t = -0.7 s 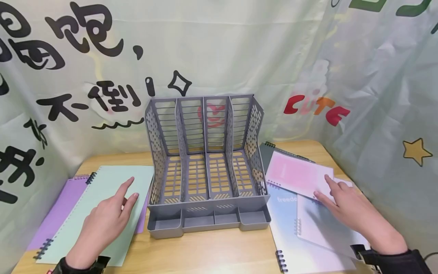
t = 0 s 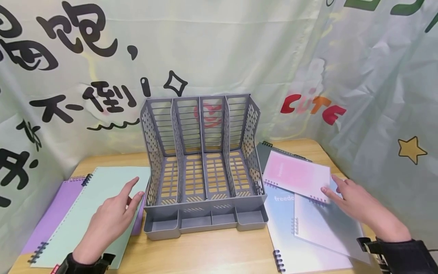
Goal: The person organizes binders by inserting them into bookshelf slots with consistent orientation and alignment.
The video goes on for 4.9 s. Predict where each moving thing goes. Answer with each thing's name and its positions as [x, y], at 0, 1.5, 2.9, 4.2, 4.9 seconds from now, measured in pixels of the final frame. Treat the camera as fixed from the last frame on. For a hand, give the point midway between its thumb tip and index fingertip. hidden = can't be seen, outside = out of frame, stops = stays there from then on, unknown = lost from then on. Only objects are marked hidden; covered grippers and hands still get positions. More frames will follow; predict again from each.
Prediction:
pink spiral notebook: [296, 176] [298, 177] [297, 180] [292, 185] [289, 186]
left hand: [143, 186] [148, 152] [155, 151] [155, 151] [158, 154]
right hand: [332, 184] [314, 169] [315, 167] [307, 176] [301, 172]

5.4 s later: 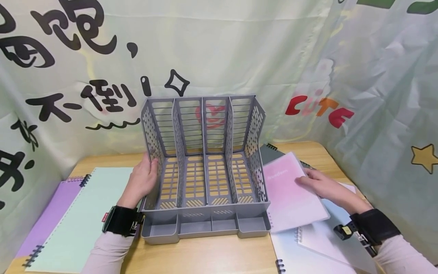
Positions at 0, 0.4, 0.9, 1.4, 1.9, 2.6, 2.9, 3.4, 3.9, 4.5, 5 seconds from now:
pink spiral notebook: [292, 192] [294, 193] [293, 192] [297, 188] [306, 178] [306, 172] [307, 168] [299, 161] [308, 157] [298, 156] [275, 153]
right hand: [300, 177] [301, 179] [303, 177] [309, 175] [322, 167] [324, 163] [324, 160] [314, 156] [323, 154] [313, 153] [288, 149]

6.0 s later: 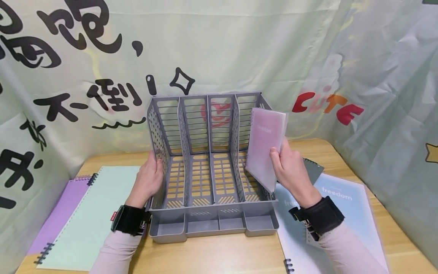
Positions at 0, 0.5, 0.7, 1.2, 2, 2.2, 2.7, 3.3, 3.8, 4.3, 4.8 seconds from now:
right hand: [278, 143] [276, 146] [276, 147] [275, 152] [275, 155] [272, 158] [273, 159] [273, 161] [272, 164] [278, 166] [291, 163]

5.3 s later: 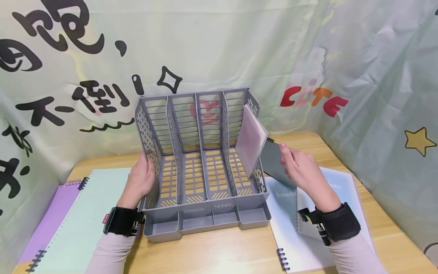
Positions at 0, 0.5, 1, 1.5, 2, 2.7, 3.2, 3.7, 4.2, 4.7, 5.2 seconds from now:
right hand: [286, 156] [292, 156] [299, 161] [306, 170] [311, 174] [312, 177] [310, 177] [306, 175] [304, 172] [302, 166] [299, 167]

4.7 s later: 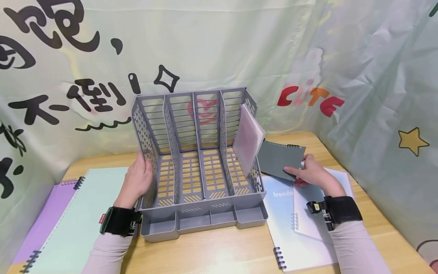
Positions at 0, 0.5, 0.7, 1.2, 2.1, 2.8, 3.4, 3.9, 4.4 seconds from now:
dark green spiral notebook: [279, 160] [278, 160] [278, 159] [279, 159] [281, 154] [285, 146] [297, 142] [293, 146] [288, 147]
right hand: [299, 165] [296, 166] [296, 166] [297, 168] [303, 164] [314, 148] [323, 137] [316, 137] [307, 141]

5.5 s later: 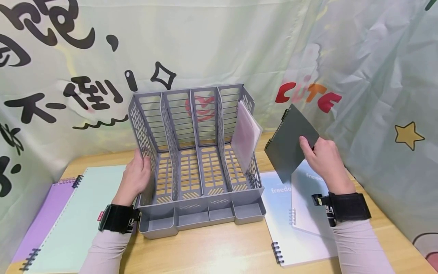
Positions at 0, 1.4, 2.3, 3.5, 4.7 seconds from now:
dark green spiral notebook: [290, 143] [294, 142] [301, 136] [312, 131] [327, 135]
right hand: [313, 148] [313, 144] [319, 137] [334, 139] [357, 150]

